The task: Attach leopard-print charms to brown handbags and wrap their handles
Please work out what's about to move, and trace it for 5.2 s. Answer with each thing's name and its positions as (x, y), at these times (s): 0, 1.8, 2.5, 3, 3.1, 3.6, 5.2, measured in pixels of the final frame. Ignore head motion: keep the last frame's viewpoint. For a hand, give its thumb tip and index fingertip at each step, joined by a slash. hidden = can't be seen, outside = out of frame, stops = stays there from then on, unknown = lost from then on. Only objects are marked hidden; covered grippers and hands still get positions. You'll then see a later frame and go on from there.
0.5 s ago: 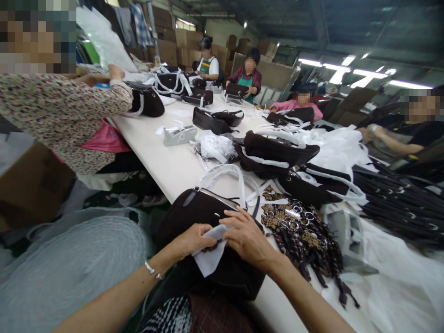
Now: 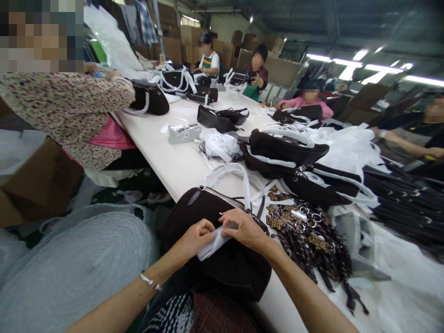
dark brown handbag: (216, 248) (203, 229) (214, 241) (216, 238) (215, 237) (216, 237) (237, 81)
white handle wrapping strip: (214, 242) (220, 240) (225, 240) (225, 232) (224, 238) (219, 240) (266, 10)
left hand: (216, 232)/(214, 232) (219, 239)/(220, 236) (223, 246)/(221, 239) (220, 240)/(226, 240) (220, 242)/(224, 238) (221, 239)/(220, 229) (222, 50)/(216, 42)
right hand: (224, 233)/(224, 231) (396, 263)/(388, 263) (244, 241)/(253, 234) (223, 233)/(233, 236) (224, 233)/(235, 238) (231, 243)/(224, 227) (359, 79)/(355, 78)

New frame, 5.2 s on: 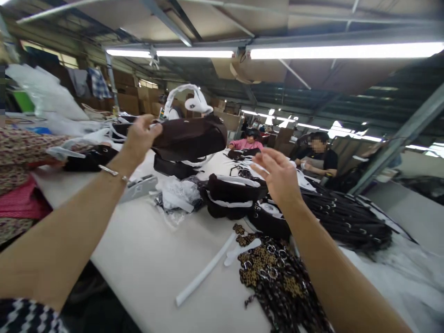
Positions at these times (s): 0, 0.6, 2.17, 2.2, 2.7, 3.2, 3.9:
dark brown handbag: (189, 137) (199, 168) stops
dark brown handbag: (236, 189) (242, 189) outside (224, 331) (224, 320) (219, 327) outside
left hand: (165, 127)/(160, 119) (235, 194)/(238, 184) (221, 201)/(217, 210) (221, 201)/(217, 210) (201, 245)/(193, 238) (205, 249)/(206, 251) (192, 240)/(195, 249)
right hand: (265, 153)/(263, 150) (217, 273)/(207, 265) (274, 258)/(262, 256) (276, 260)/(264, 256) (240, 265)/(232, 262) (195, 234)/(198, 230) (188, 238)/(194, 228)

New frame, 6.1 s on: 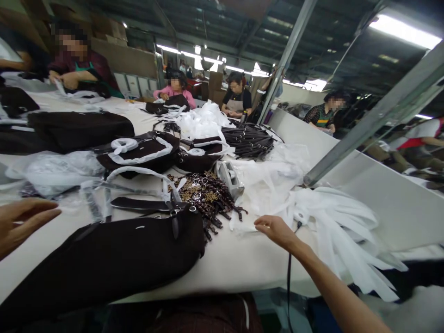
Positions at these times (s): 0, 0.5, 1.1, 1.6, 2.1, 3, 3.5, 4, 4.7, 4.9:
leopard-print charm with ring and braided cord: hidden hidden hidden hidden hidden (202, 199) (115, 256) (72, 312) outside outside
right hand: (258, 225)/(254, 225) (257, 228)/(255, 230) (267, 228)/(263, 230) (227, 240)/(219, 240) (248, 207)/(243, 206) (230, 204)/(229, 194) (131, 246)/(111, 238) (60, 289)/(77, 283) outside/(62, 314) (55, 310)/(70, 315)

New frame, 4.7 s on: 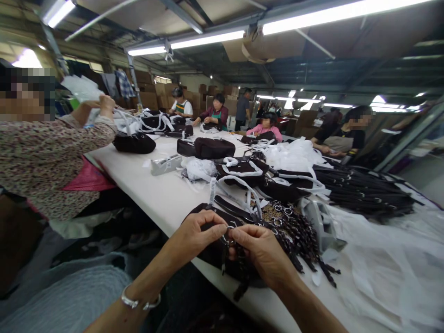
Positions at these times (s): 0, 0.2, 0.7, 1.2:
leopard-print charm with ring and braided cord: (228, 247) (232, 248) (234, 239) (239, 230)
left hand: (226, 226)/(225, 231) (230, 228)/(228, 233) (238, 218)/(240, 224) (242, 210)/(240, 214)
right hand: (232, 231)/(230, 236) (238, 230)/(231, 239) (248, 220)/(228, 228) (267, 218)/(268, 213)

